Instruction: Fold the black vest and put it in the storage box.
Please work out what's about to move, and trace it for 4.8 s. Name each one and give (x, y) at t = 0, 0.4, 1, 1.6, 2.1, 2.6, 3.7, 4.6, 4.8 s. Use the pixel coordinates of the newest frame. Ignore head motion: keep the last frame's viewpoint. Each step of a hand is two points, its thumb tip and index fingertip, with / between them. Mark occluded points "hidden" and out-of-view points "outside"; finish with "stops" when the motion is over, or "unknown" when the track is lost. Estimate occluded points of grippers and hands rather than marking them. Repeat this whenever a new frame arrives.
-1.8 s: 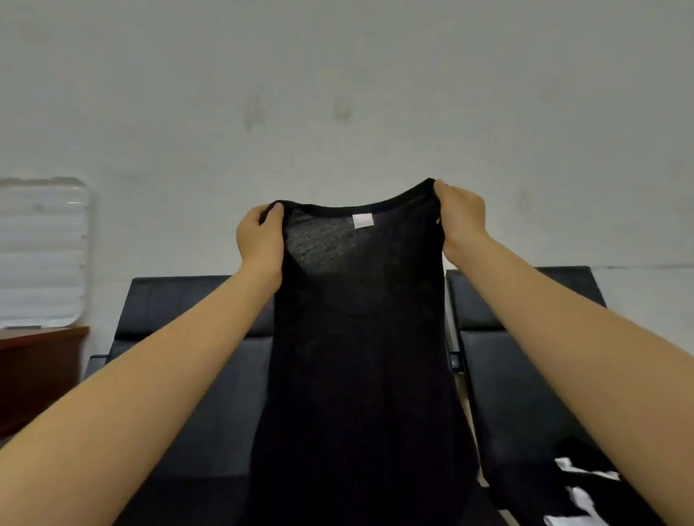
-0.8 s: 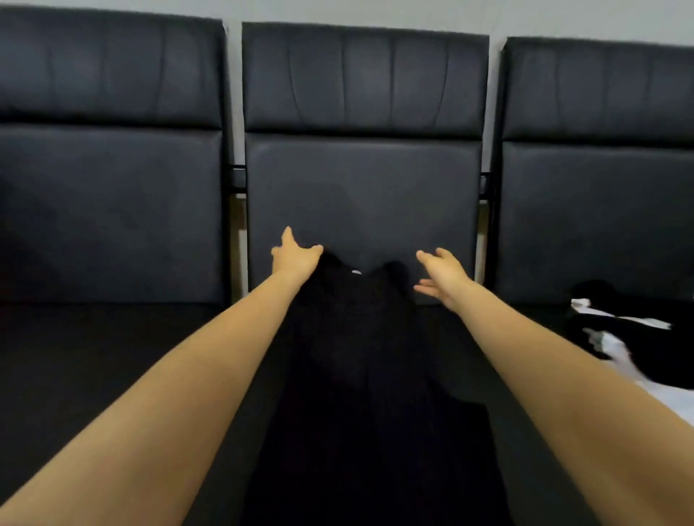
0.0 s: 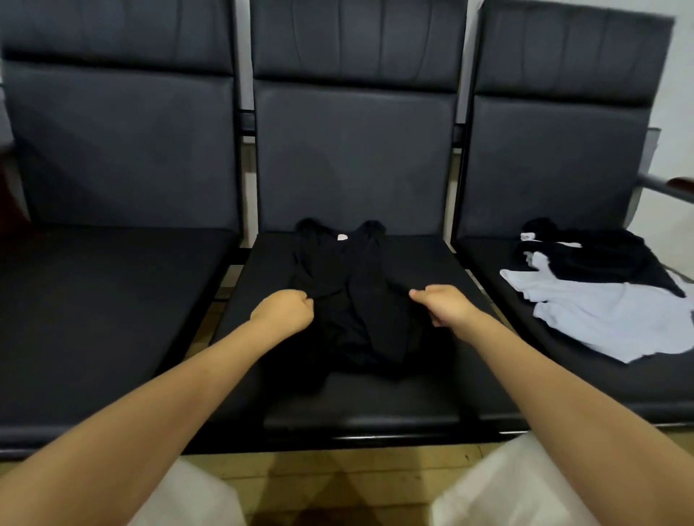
black vest: (352, 309) (345, 288) (343, 294) (351, 286) (342, 320) (349, 354) (353, 363) (348, 315) (352, 315)
left hand: (303, 294)/(300, 313) (218, 257)/(224, 256) (287, 297)/(265, 329) (247, 212)/(257, 226) (247, 299)/(249, 312) (227, 333)/(232, 340) (251, 315)/(239, 271) (319, 237)/(295, 238) (318, 229)/(306, 230)
right hand: (410, 289)/(424, 297) (457, 247)/(444, 248) (411, 305)/(424, 315) (462, 227)/(444, 229) (400, 307)/(408, 309) (469, 327)/(469, 321) (462, 318)/(478, 295) (365, 236)/(388, 238) (368, 230)/(372, 232)

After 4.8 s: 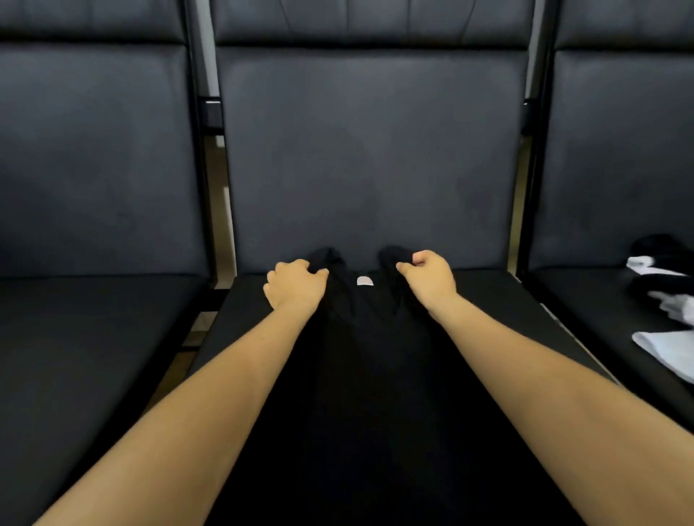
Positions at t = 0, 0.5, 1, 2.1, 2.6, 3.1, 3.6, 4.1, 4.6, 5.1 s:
black vest: (380, 401) outside outside outside (378, 432) (378, 475) (401, 504) (411, 503) outside (423, 519)
left hand: (321, 266)/(305, 266) (302, 217)/(307, 216) (294, 413)/(287, 423) (275, 366)/(267, 362) (298, 283)/(285, 261) (334, 366)/(336, 356) outside outside outside outside
right hand: (397, 264)/(403, 267) (501, 220)/(494, 218) (474, 386)/(495, 403) (459, 390)/(473, 385) (427, 276)/(436, 258) (456, 374)/(452, 383) outside outside outside outside

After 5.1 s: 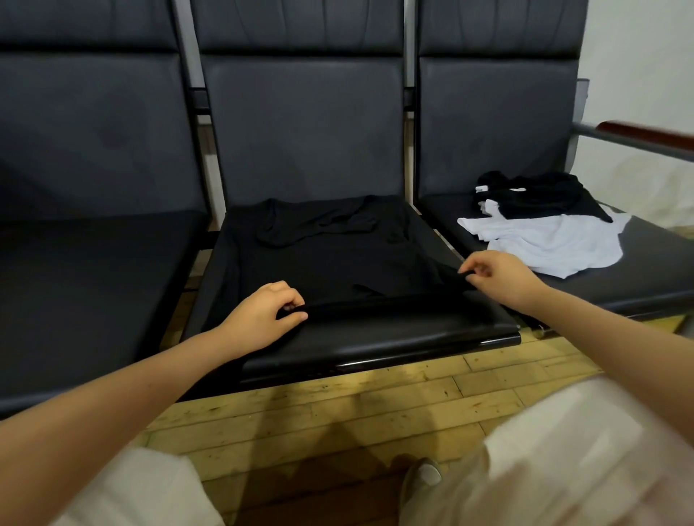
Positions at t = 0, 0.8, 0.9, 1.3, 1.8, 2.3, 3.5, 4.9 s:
black vest: (331, 262) (328, 256) (331, 257) (338, 276) (332, 282) (332, 291) (299, 283) (340, 274)
left hand: (306, 316)/(306, 312) (247, 299)/(250, 289) (234, 284)/(239, 281) (231, 264)/(245, 265) (213, 228)/(216, 230) (219, 233)/(210, 220) (289, 262)/(287, 270) (307, 254)/(290, 281)
right hand: (469, 278)/(459, 276) (441, 269)/(430, 267) (442, 263)/(432, 264) (440, 246)/(432, 257) (426, 220)/(429, 228) (415, 233)/(435, 229) (353, 227)/(355, 234) (350, 249)/(377, 261)

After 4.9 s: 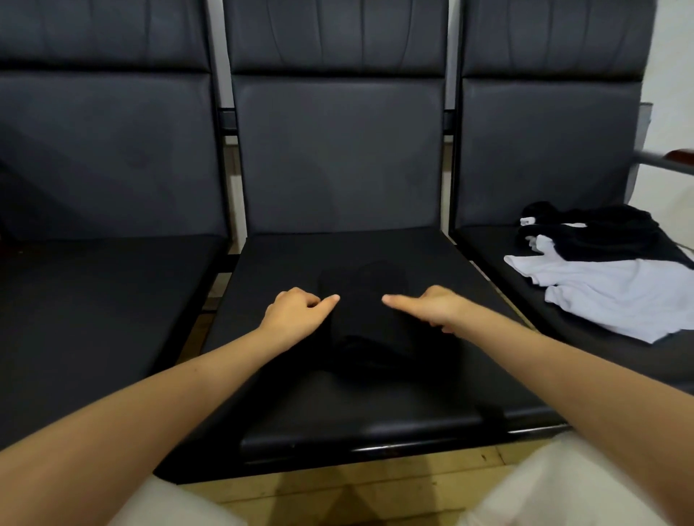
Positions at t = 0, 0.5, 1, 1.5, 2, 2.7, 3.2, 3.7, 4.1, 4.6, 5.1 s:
black vest: (371, 320) (346, 268) (42, 238) outside outside outside hidden hidden hidden hidden hidden
black vest: (599, 232) (599, 232) (599, 232) (599, 232) (599, 232) (599, 232) (599, 232) (599, 232) (599, 232) (594, 238) (655, 134)
left hand: (334, 294)/(313, 326) (295, 234)/(333, 275) outside/(56, 196) unknown
right hand: (384, 292)/(413, 305) (357, 245)/(346, 247) (122, 267)/(130, 290) outside outside outside outside (569, 268)/(564, 274) (686, 283)/(691, 287) (599, 247)/(616, 247) outside

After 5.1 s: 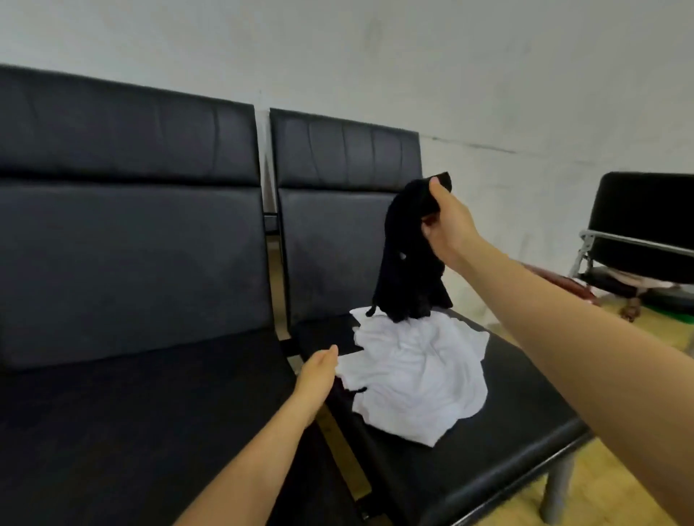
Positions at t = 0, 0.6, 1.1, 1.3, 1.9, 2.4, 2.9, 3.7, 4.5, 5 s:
black vest: (412, 252) (130, 429) (183, 484) (169, 495) outside outside (95, 516) outside (77, 503) outside
left hand: (334, 345)/(343, 353) (83, 289)/(121, 302) (74, 473)/(63, 502) (105, 467)/(94, 509) (33, 417)/(67, 439) (78, 499)/outside outside/(23, 410) (37, 437)/(43, 439) outside unknown
right hand: (426, 183)/(419, 191) (185, 209)/(164, 232) (228, 391)/(243, 382) (183, 391)/(185, 378) (168, 415)/(163, 433) (134, 427)/(147, 441) (207, 354)/(185, 371) (202, 416)/(199, 412) (201, 351)/(182, 364) outside

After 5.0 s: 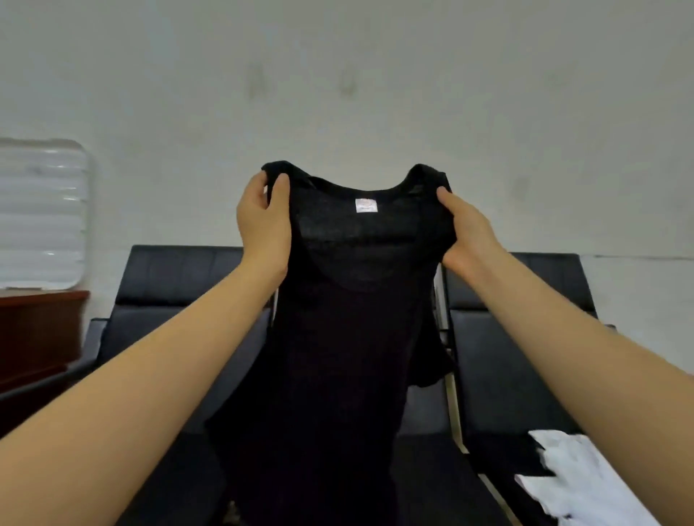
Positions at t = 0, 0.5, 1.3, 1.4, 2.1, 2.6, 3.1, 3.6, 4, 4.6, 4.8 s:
black vest: (342, 352) (351, 388) outside outside outside outside outside outside outside outside outside
left hand: (281, 176)/(293, 174) (279, 240)/(288, 242) (311, 416)/(302, 416) (312, 428)/(303, 428) outside/(241, 514) (243, 525)/outside (278, 518)/(282, 491) (316, 440)/(297, 443) (315, 420)/(314, 426) outside outside
right hand: (432, 193)/(418, 197) (407, 238)/(406, 244) (389, 421)/(395, 422) (384, 433)/(390, 433) outside outside (462, 507)/(470, 480) (377, 440)/(395, 451) (375, 419)/(375, 424) outside (420, 524)/(427, 521)

